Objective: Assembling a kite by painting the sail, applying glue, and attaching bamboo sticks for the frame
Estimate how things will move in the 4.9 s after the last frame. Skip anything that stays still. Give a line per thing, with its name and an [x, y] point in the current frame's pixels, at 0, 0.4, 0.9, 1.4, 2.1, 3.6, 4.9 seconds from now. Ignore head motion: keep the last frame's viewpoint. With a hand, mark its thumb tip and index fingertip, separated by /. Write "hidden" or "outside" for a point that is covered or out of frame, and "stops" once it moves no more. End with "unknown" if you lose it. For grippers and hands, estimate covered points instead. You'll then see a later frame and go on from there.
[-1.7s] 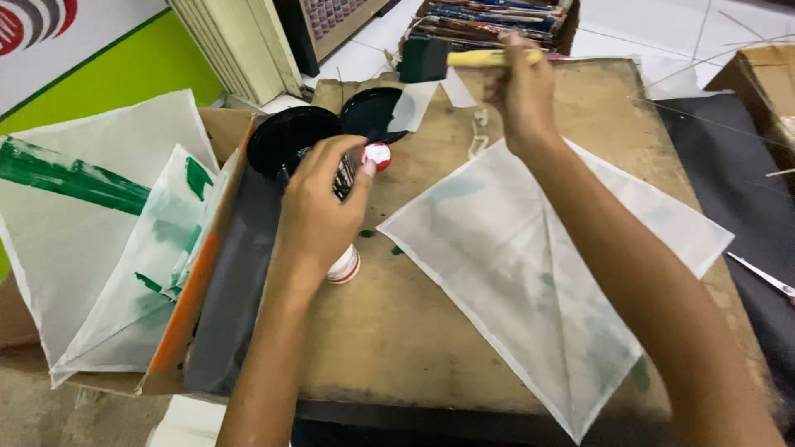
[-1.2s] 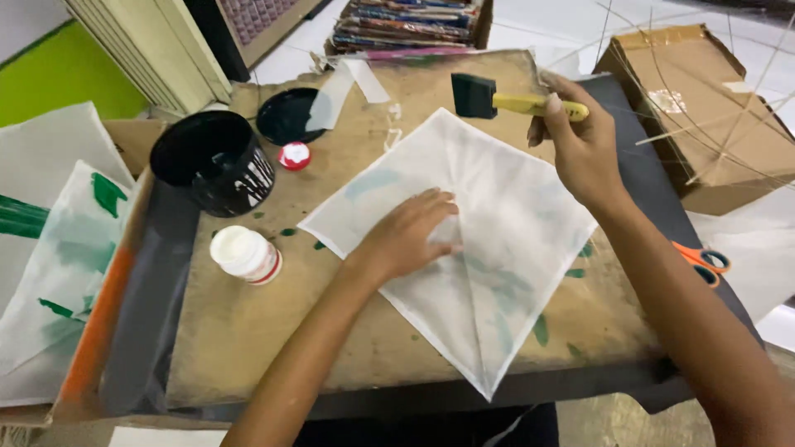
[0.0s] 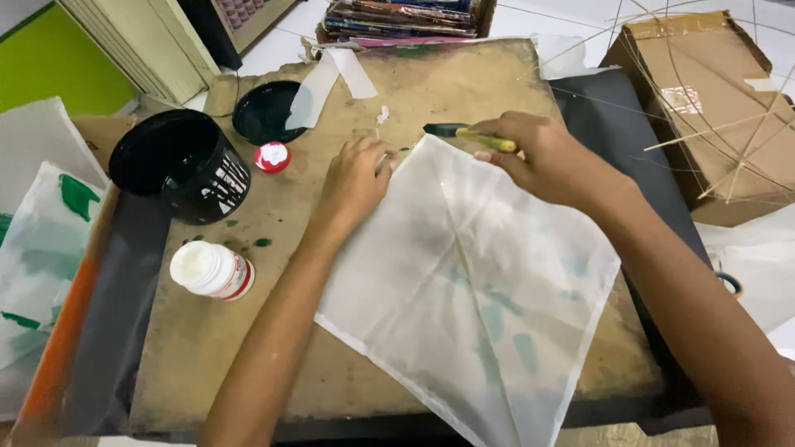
foam brush with yellow handle: [467, 134] [442, 143] [441, 152] [442, 153] [440, 158] [430, 166] [446, 213]
left hand: [387, 168]/[395, 156] [397, 183]/[394, 156] [396, 182]/[391, 158] [391, 179]/[391, 157] [391, 180]/[397, 158] [402, 188]/[408, 169] [405, 188]/[408, 170]
right hand: [483, 155]/[476, 131] [448, 175]/[444, 151] [444, 187]/[441, 164] [443, 187]/[441, 166] [441, 195]/[441, 175] [431, 191]/[454, 191] [451, 244]/[463, 243]

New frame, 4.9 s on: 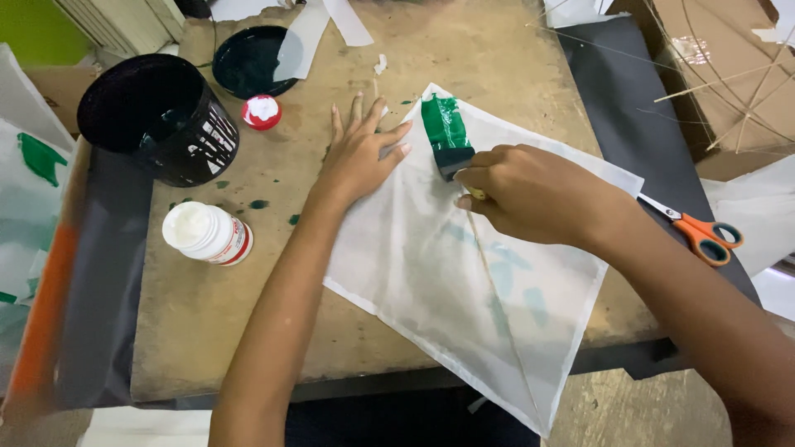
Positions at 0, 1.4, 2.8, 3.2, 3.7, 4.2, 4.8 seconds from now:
foam brush with yellow handle: [461, 170] [476, 230] [493, 347] [495, 356] [496, 361] [501, 385] [509, 427]
white diamond kite: [478, 245] [467, 239] [469, 223] [468, 226] [470, 241] [470, 246] [474, 268]
left hand: [410, 147]/[412, 129] [427, 236]/[431, 201] [427, 229]/[431, 199] [413, 225]/[421, 186] [446, 311]/[450, 275] stops
right hand: [467, 203]/[478, 201] [470, 272]/[491, 263] [487, 407]/[512, 397] [483, 411]/[508, 400] [484, 414]/[508, 404] [490, 443]/[506, 422] outside

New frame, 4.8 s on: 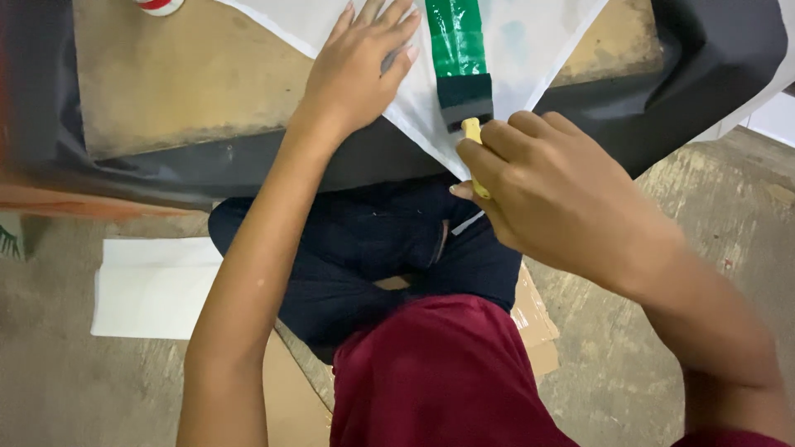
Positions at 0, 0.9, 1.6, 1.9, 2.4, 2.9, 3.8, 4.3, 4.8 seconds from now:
foam brush with yellow handle: [470, 122] [480, 192] [491, 239] [517, 255] [555, 132] outside outside outside outside
white diamond kite: [455, 31] [457, 46] [454, 44] [450, 19] outside stops
left hand: [412, 49]/[421, 18] [412, 46]/[426, 10] [411, 47]/[422, 9] [408, 38]/outside outside outside outside outside outside
right hand: [459, 189]/[472, 160] [473, 263]/[472, 215] [492, 308]/[482, 263] [543, 336]/[516, 280] [591, 219]/[575, 128] outside outside outside outside

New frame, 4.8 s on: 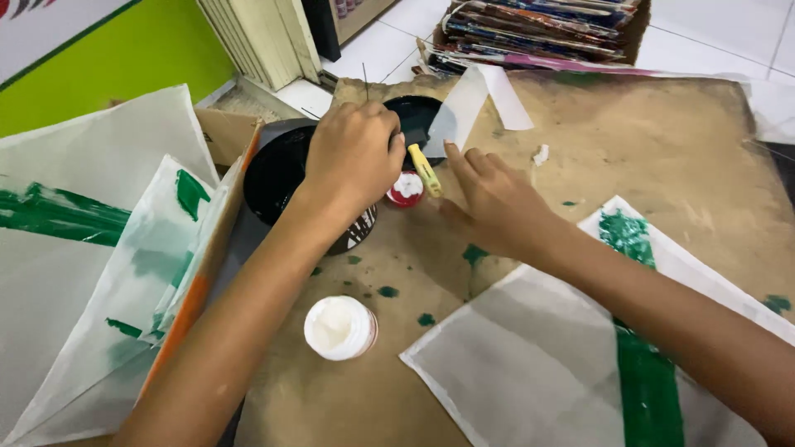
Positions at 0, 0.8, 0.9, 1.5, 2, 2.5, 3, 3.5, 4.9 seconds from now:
white diamond kite: [642, 348] [642, 348] [614, 384] [638, 395] outside outside hidden hidden [95, 265]
left hand: [397, 140]/[393, 137] [531, 277]/[531, 249] [524, 278]/[522, 246] [512, 275]/[512, 268] [344, 359]/[359, 324] outside unknown
right hand: [443, 205]/[446, 146] [745, 321]/[748, 261] [751, 317]/[753, 259] outside outside [246, 326]/[238, 286] unknown

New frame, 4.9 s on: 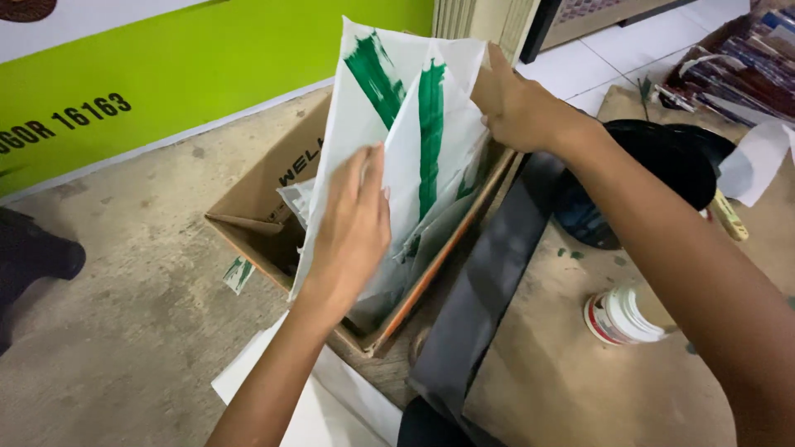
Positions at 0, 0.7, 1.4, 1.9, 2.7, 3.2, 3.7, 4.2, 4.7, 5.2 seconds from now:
white diamond kite: [425, 168] [430, 187] stops
translucent white paper sheet: [317, 397] [317, 397] [317, 397] [317, 397] [317, 397] [281, 414] [284, 409] [278, 415] [274, 416] [267, 426]
left hand: [384, 191]/[379, 147] [635, 312]/[656, 281] outside outside [323, 435]/[317, 422] [331, 432]/[323, 424] [344, 427]/[330, 423] [338, 431]/[329, 420] [327, 441]/[316, 423] [306, 437]/[292, 426]
right hand: [485, 119]/[494, 41] outside outside outside [345, 425]/[343, 386] [345, 426]/[351, 388] [346, 395]/[361, 383] [343, 397]/[357, 388] [341, 403]/[353, 392] [334, 407]/[336, 395]

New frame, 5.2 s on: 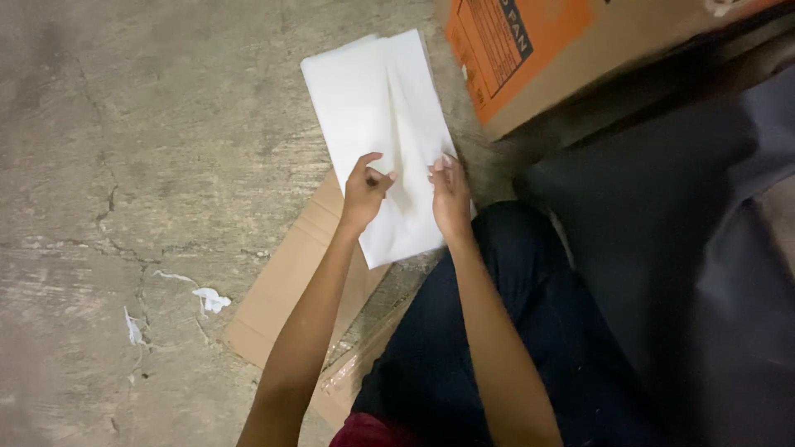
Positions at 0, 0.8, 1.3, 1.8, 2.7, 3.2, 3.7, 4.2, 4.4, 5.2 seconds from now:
translucent white paper sheet: [366, 137] [388, 126] [587, 305] outside outside outside outside outside outside outside
left hand: [392, 175]/[381, 158] [387, 135]/[372, 95] [547, 302]/[466, 79] unknown
right hand: [442, 160]/[443, 153] [431, 230]/[503, 193] [780, 349]/outside unknown

